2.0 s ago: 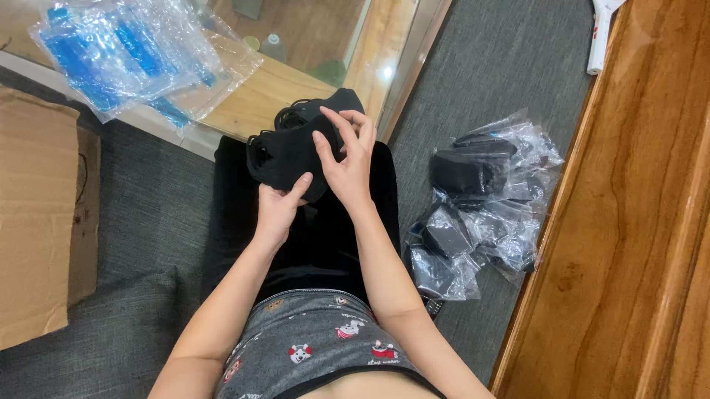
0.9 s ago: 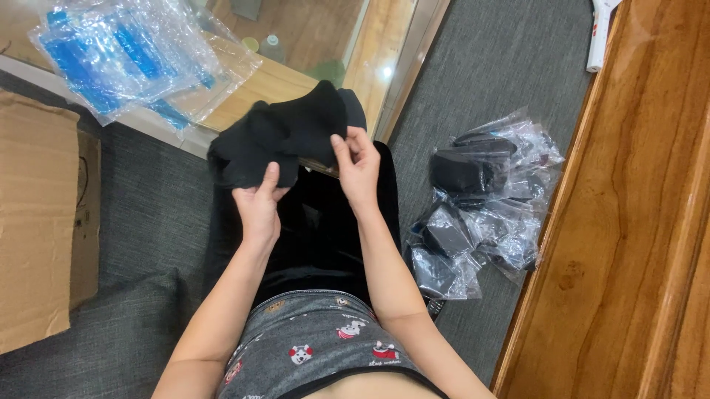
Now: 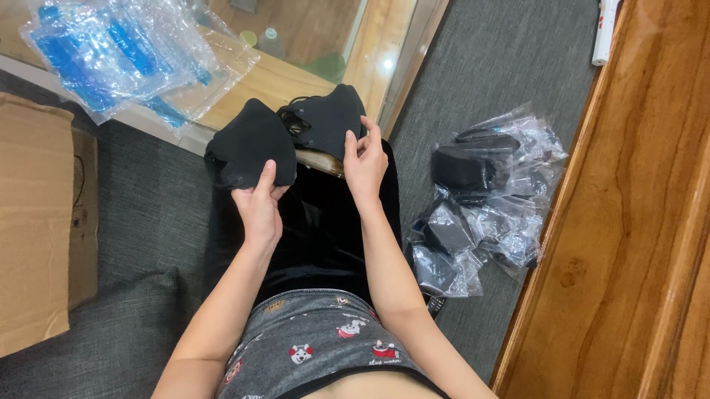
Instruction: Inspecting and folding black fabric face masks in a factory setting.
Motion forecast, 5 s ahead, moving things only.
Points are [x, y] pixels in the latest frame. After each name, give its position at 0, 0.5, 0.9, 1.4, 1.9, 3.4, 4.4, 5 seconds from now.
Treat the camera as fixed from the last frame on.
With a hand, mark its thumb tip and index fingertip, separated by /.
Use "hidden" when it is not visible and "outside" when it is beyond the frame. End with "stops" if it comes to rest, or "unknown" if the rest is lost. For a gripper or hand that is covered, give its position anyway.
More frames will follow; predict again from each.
stack of black face masks: [252, 146] [258, 148] [275, 157] [283, 162] [256, 159] [261, 147] [290, 162] [279, 161]
black fabric face mask: hidden hidden [284, 150] [291, 157] [274, 147] [331, 121] [331, 115] [331, 115]
left hand: [271, 161]/[265, 153] [276, 163]/[272, 156] [297, 169]/[294, 159] [305, 178]/[295, 161] [285, 168]/[279, 156] [281, 166]/[271, 152] [312, 180]/[300, 161] [303, 175]/[292, 156]
right hand: [353, 135]/[362, 121] [351, 133]/[362, 118] [317, 136]/[330, 108] [317, 137]/[323, 114] [294, 159]/[302, 145] [348, 140]/[359, 122] [320, 139]/[327, 113] [308, 150]/[320, 133]

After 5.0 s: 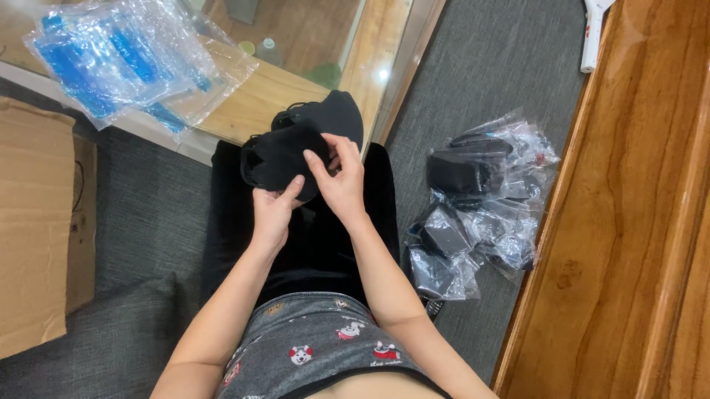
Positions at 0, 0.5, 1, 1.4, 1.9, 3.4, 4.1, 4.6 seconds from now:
stack of black face masks: [278, 164] [266, 154] [238, 146] [249, 149] [257, 149] [260, 152] [241, 150] [252, 150]
black fabric face mask: [287, 156] [276, 144] [324, 121] [325, 126] [327, 126] [332, 124] hidden hidden
black fabric face mask: hidden hidden hidden hidden hidden [273, 140] [321, 124] [324, 123]
left hand: [302, 178]/[291, 160] [291, 173]/[281, 159] [261, 162]/[260, 155] [269, 165]/[272, 159] [276, 169]/[272, 158] [286, 168]/[281, 162] [264, 164]/[263, 159] [275, 164]/[272, 159]
right hand: [307, 153]/[319, 137] [305, 155]/[304, 152] [346, 138]/[352, 130] [342, 144]/[361, 125] [341, 144]/[348, 128] [305, 156]/[305, 151] [344, 142]/[352, 133] [344, 141]/[355, 125]

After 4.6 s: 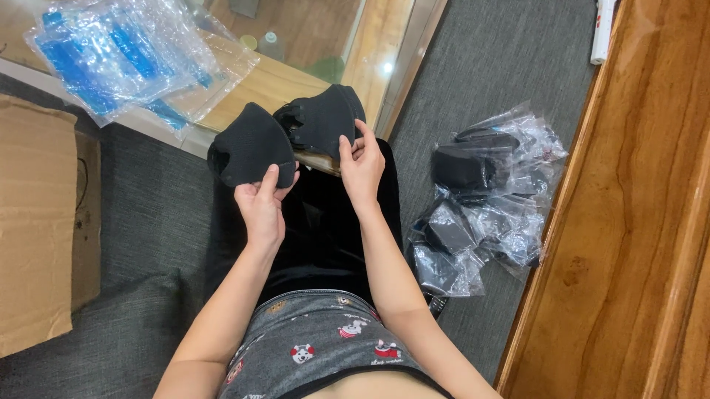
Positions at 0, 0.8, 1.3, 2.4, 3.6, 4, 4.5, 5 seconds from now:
black fabric face mask: hidden hidden [265, 146] [326, 119] stops
left hand: [276, 163]/[273, 157] [283, 168]/[279, 159] [285, 174]/[281, 174] [269, 162]/[264, 154] [283, 169]/[283, 160] [285, 171]/[281, 160] [286, 172]/[290, 181] [291, 173]/[285, 163]
right hand: [345, 139]/[357, 123] [327, 142]/[328, 128] [288, 164]/[294, 145] [347, 135]/[354, 129] [345, 137]/[349, 124] [331, 138]/[330, 125] [290, 161]/[303, 129] [304, 154]/[305, 148]

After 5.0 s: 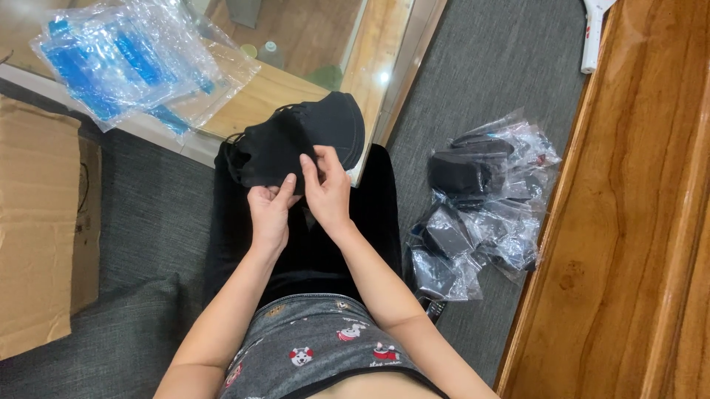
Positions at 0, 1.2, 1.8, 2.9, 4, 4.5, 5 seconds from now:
stack of black face masks: [263, 157] [252, 155] [257, 155] [259, 153] [260, 154] [256, 157] [242, 152]
black fabric face mask: [277, 147] [325, 127] [326, 126] [329, 126] [329, 126] [329, 126] hidden
black fabric face mask: hidden hidden hidden [262, 150] [265, 150] [269, 148] [312, 127]
left hand: [292, 178]/[285, 167] [274, 172]/[269, 162] [279, 173]/[275, 163] [286, 170]/[292, 188] [289, 175]/[295, 191] [288, 184]/[286, 178] [263, 170]/[257, 159]
right hand: [305, 158]/[306, 153] [346, 139]/[358, 127] [345, 139]/[352, 130] [288, 168]/[299, 137] [291, 165]/[299, 138] [293, 165]/[298, 160] [334, 142]/[337, 141]

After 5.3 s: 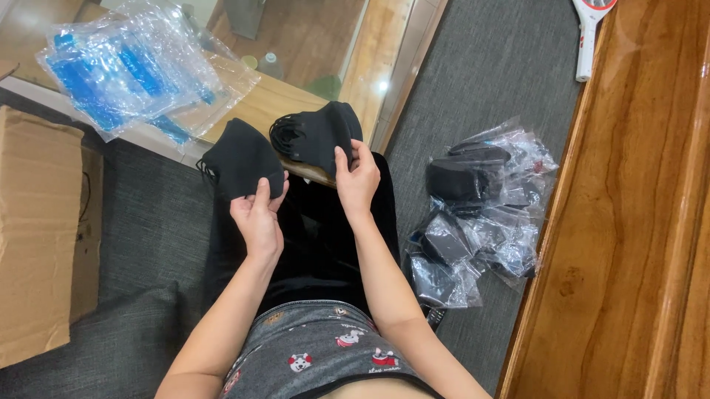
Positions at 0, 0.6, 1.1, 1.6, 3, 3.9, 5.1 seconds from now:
stack of black face masks: [243, 160] [250, 161] [254, 163] [260, 162] [244, 162] [251, 163] [254, 164]
black fabric face mask: hidden hidden hidden [266, 159] [320, 134] [323, 135] [333, 132]
left hand: [264, 179]/[259, 167] [272, 180]/[267, 169] [277, 180]/[267, 168] [281, 190]/[269, 179] [267, 179]/[266, 169] [274, 183]/[270, 171] [283, 189]/[277, 180]
right hand: [340, 149]/[347, 144] [337, 151]/[346, 139] [339, 150]/[347, 138] [296, 168]/[299, 153] [343, 150]/[355, 140] [341, 150]/[349, 137] [286, 173]/[295, 160]

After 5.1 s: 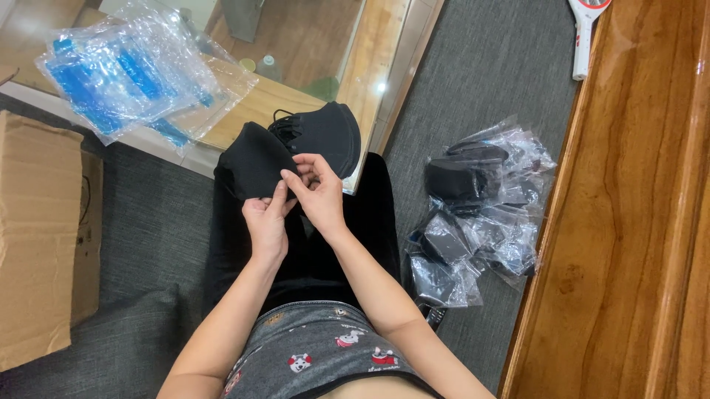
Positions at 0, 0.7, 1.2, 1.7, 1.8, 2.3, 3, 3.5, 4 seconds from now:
stack of black face masks: [253, 165] [239, 162] [245, 161] [249, 161] [250, 161] hidden hidden hidden hidden
black fabric face mask: [260, 160] [288, 142] [319, 135] [321, 135] [321, 135] [328, 132] [328, 132] hidden hidden
black fabric face mask: hidden hidden hidden hidden hidden [257, 159] [278, 154] [321, 132] [322, 133]
left hand: [282, 190]/[275, 181] [267, 178]/[270, 180] [267, 179]/[270, 170] [271, 179]/[274, 172] [272, 179]/[275, 173] [278, 180]/[281, 173] [295, 187]/[294, 180] [287, 179]/[281, 168] [284, 181]/[280, 168]
right hand: [284, 174]/[293, 161] [314, 155]/[320, 149] [342, 150]/[352, 141] [341, 151]/[348, 138] [342, 151]/[347, 138] [323, 154]/[326, 144] [301, 166]/[304, 161] [347, 140]/[348, 141] [342, 144]/[364, 127]

